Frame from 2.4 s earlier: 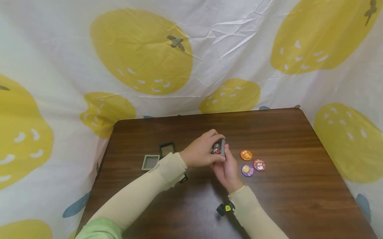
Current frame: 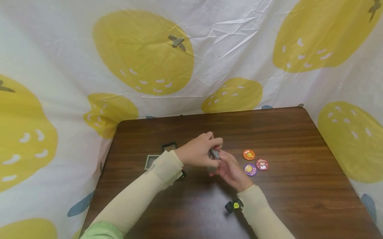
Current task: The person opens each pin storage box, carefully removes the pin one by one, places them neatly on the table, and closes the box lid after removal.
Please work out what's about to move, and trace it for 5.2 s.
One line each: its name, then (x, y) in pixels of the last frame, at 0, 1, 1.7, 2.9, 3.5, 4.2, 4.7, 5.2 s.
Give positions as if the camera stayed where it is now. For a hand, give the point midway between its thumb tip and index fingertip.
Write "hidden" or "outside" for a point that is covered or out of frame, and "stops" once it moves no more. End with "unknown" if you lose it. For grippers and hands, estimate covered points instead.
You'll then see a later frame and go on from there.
gray hinged pin box: (214, 155) (217, 147) (216, 147) (202, 138) (203, 137) (180, 135) (185, 138) (188, 138)
dark round cartoon pin: hidden (214, 148) (212, 147) (212, 139) (268, 134) (264, 147) (257, 149) hidden
left hand: (211, 154) (217, 145) (215, 145) (197, 132) (193, 132) (175, 129) (182, 133) (187, 136)
right hand: (210, 152) (216, 141) (216, 138) (205, 137) (255, 134) (254, 145) (246, 148) (242, 152)

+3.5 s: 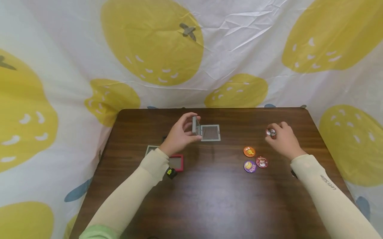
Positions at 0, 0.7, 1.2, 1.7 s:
gray hinged pin box: (206, 131) (182, 128) (187, 132) (189, 132)
dark round cartoon pin: (271, 133) (265, 146) (258, 147) hidden
left hand: (197, 126) (177, 122) (184, 127) (189, 130)
right hand: (258, 132) (255, 143) (247, 146) (242, 149)

